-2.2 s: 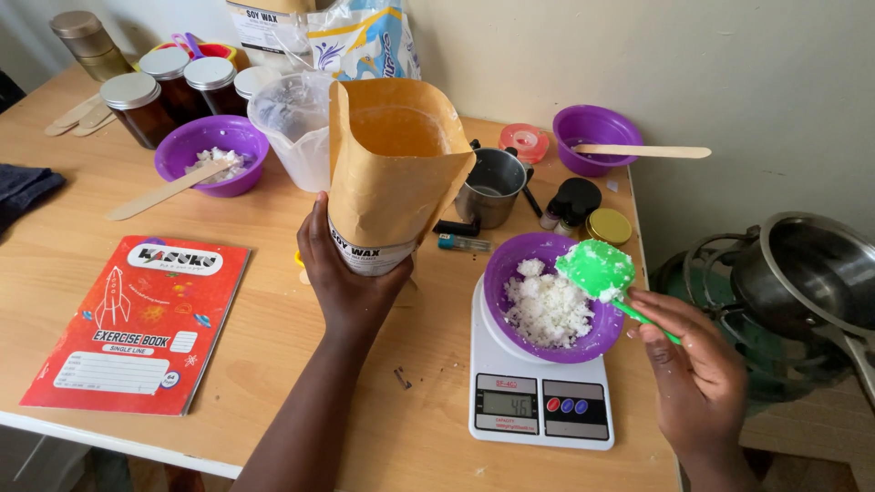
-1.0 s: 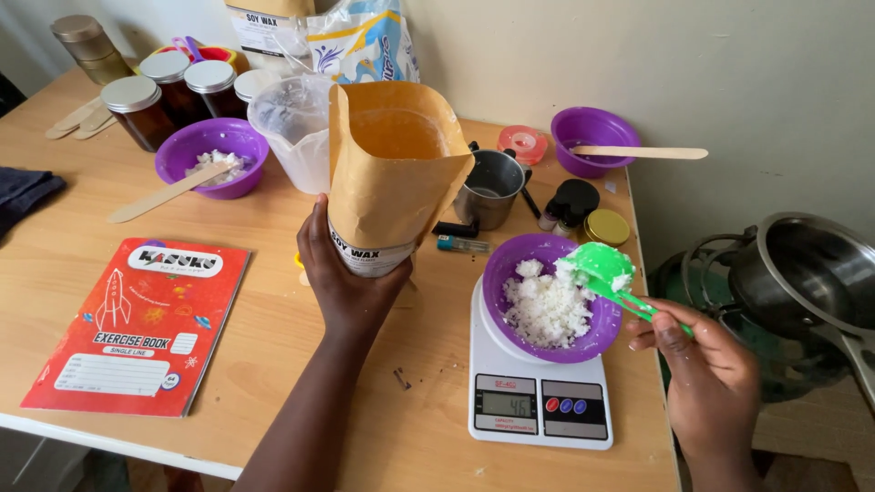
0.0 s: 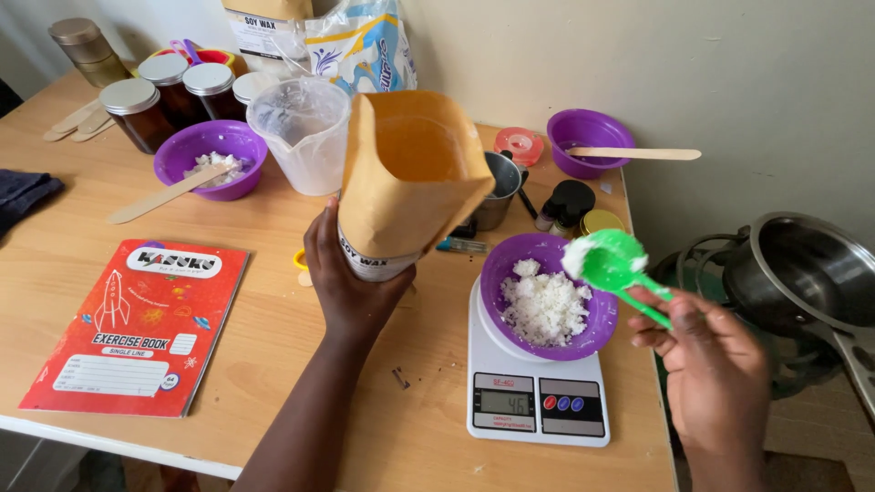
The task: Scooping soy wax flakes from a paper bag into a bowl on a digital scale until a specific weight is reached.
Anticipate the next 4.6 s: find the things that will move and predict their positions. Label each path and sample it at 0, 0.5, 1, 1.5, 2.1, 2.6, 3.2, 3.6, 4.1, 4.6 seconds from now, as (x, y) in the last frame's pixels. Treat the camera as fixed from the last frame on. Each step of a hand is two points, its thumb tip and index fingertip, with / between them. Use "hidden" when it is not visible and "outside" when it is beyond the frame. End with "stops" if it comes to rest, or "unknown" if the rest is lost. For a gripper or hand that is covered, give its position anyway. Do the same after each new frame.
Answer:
open brown paper soy wax bag: (403, 189) (445, 242) (437, 229) (442, 228) (415, 210) (409, 192) (396, 184) (387, 182) (388, 183) (428, 209)
green plastic measuring scoop: (618, 267) (522, 228) hidden hidden (501, 183) (592, 201) (574, 272) (583, 280) (595, 278) (604, 278)
left hand: (407, 255)/(328, 202) (436, 284)/(377, 234) (443, 271)/(388, 227) (432, 257)/(400, 226) (403, 252)/(355, 228) (396, 248)/(339, 218) (392, 251)/(327, 210) (409, 250)/(317, 199) (410, 253)/(316, 204) (415, 261)/(355, 226)
right hand: (681, 312)/(662, 298) (579, 251)/(553, 237) (485, 209)/(502, 230) (499, 193)/(502, 202) (551, 147)/(531, 172) (680, 227)/(642, 219) (609, 323)/(598, 293) (624, 329)/(610, 304) (636, 323)/(623, 298) (671, 319)/(635, 295)

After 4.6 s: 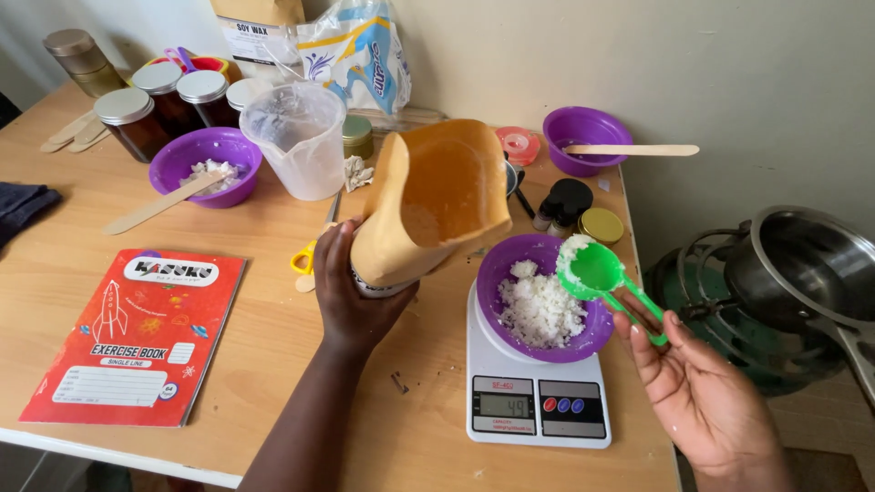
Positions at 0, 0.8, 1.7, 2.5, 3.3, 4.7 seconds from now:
open brown paper soy wax bag: (421, 212) (432, 238) (447, 228) (441, 219) (419, 213) (407, 211)
green plastic measuring scoop: (602, 277) (466, 218) hidden hidden (482, 147) (589, 263)
left hand: (410, 265)/(348, 232) (434, 291)/(375, 250) (438, 280)/(397, 233) (437, 281)/(363, 211) (426, 277)/(331, 209) (425, 279)/(358, 206)
right hand: (669, 318)/(633, 294) (493, 268)/(504, 278) (544, 165)/(550, 172) (456, 181)/(462, 192) (543, 111)/(524, 127) (640, 311)/(626, 287)

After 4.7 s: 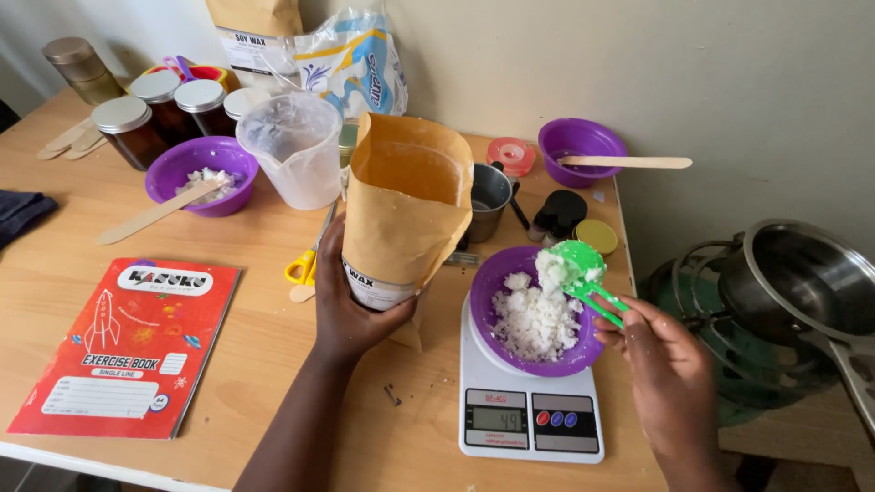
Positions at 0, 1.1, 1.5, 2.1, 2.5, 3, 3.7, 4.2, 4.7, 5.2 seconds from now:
open brown paper soy wax bag: (401, 221) (403, 223) (404, 222) (405, 222) (408, 221) (406, 227) (413, 235) (423, 256) (411, 254) (416, 246)
green plastic measuring scoop: (581, 273) (569, 280) (585, 284) (593, 290) (585, 286) (473, 149) (429, 185) (425, 214) (424, 238) hidden
left hand: (417, 288)/(351, 216) (421, 296)/(334, 215) (420, 295)/(336, 216) (420, 294)/(336, 214) (422, 295)/(337, 214) (419, 296)/(340, 215) (421, 300)/(345, 222) (429, 308)/(362, 236) (421, 296)/(360, 247) (432, 295)/(366, 243)
right hand: (631, 323)/(618, 297) (593, 343)/(595, 308) (614, 356)/(612, 321) (656, 336)/(628, 318) (646, 340)/(612, 320) (548, 226)/(523, 188) (473, 192)/(457, 182) (432, 168)/(439, 196) (437, 255)/(500, 252) (439, 236)/(468, 246)

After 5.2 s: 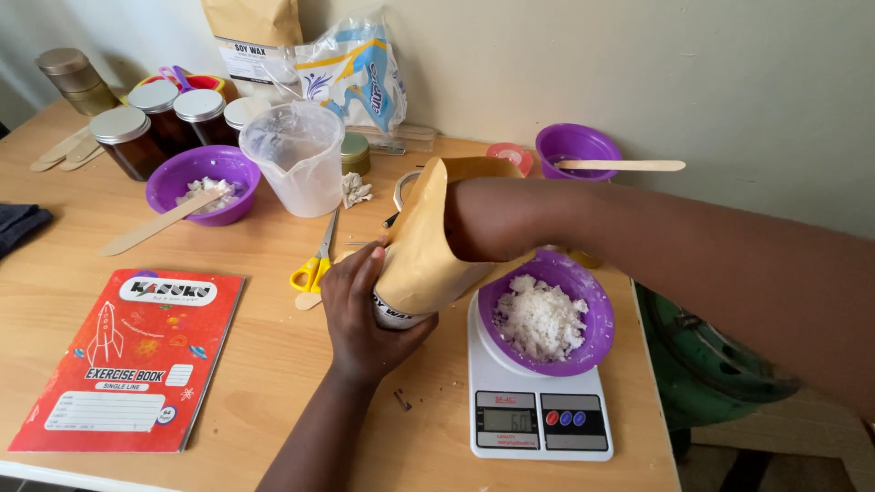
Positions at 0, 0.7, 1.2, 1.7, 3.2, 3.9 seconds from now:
open brown paper soy wax bag: (427, 253) (437, 243) (438, 243) (428, 236) (413, 230) (392, 223)
left hand: (442, 301)/(378, 251) (452, 299)/(383, 244) (434, 335)/(359, 222) (420, 292)/(368, 245) (400, 268)/(327, 242) (394, 271)/(311, 247)
right hand: (447, 242)/(475, 252) (456, 219)/(469, 237) (472, 218)/(481, 237) (460, 210)/(494, 227) (473, 219)/(478, 236) (509, 151)/(486, 173)

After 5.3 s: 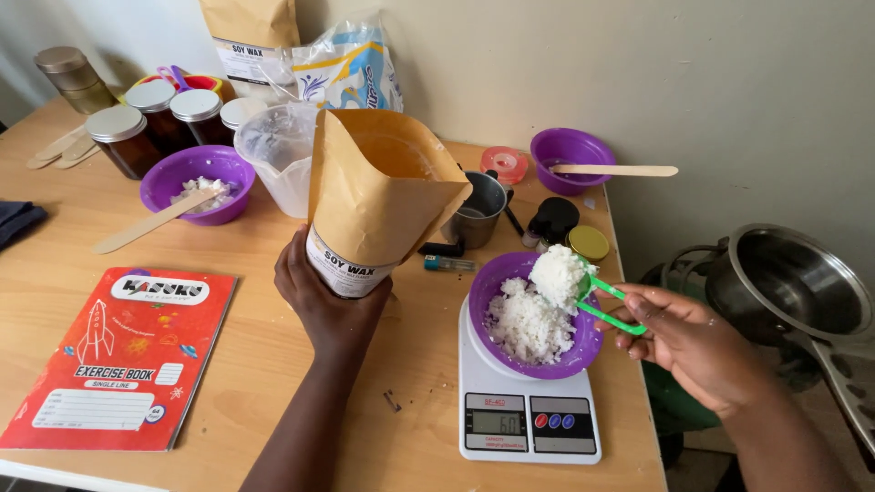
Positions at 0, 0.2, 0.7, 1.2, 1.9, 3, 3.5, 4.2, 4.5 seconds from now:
open brown paper soy wax bag: (375, 205) (373, 206) (371, 205) (369, 205) (371, 205) (353, 202) (333, 164) (433, 56) (451, 71)
green plastic measuring scoop: (574, 284) (571, 282) (535, 302) (529, 311) (559, 293) (563, 299) (562, 294) (533, 306) (543, 306)
left hand: (381, 276)/(301, 229) (379, 277)/(300, 229) (379, 273)/(299, 228) (381, 272)/(300, 227) (380, 272)/(300, 227) (381, 264)/(293, 223) (385, 238)/(279, 202) (447, 104)/(380, 69) (460, 127)/(392, 77)
right hand: (637, 303)/(605, 289) (621, 315)/(603, 294) (564, 348)/(551, 319) (559, 359)/(549, 326) (585, 350)/(581, 313) (592, 348)/(589, 320) (596, 344)/(591, 316) (580, 373)/(567, 323) (580, 365)/(575, 319)

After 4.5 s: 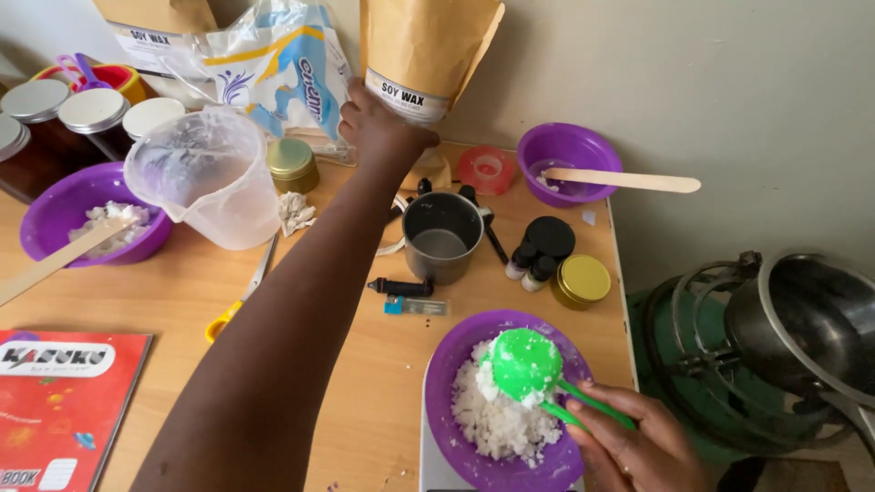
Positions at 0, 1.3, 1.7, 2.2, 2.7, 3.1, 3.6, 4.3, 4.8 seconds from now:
open brown paper soy wax bag: (417, 75) (419, 106) stops
green plastic measuring scoop: (532, 369) (564, 386) (560, 373) (553, 362) (544, 375) (555, 379) (571, 377) (571, 371) (561, 371)
flat wooden craft stick: hidden (334, 330) (293, 384) (389, 330) (400, 345) (397, 346) (393, 347) (395, 347) (401, 356)
left hand: (436, 138)/(351, 82) (318, 340)/(308, 343) (315, 366)/(287, 378) (388, 321)/(381, 316) (392, 332)/(381, 328) (397, 335)/(376, 330) (401, 338)/(382, 334) (398, 337)/(380, 333) (405, 343)/(397, 338)
right hand: (575, 447)/(569, 390) (610, 452)/(600, 418) (605, 438)/(592, 404) (600, 415)/(594, 390) (590, 433)/(583, 403) (605, 444)/(599, 419) (624, 438)/(618, 419) (623, 435)/(617, 411) (619, 438)/(606, 406)

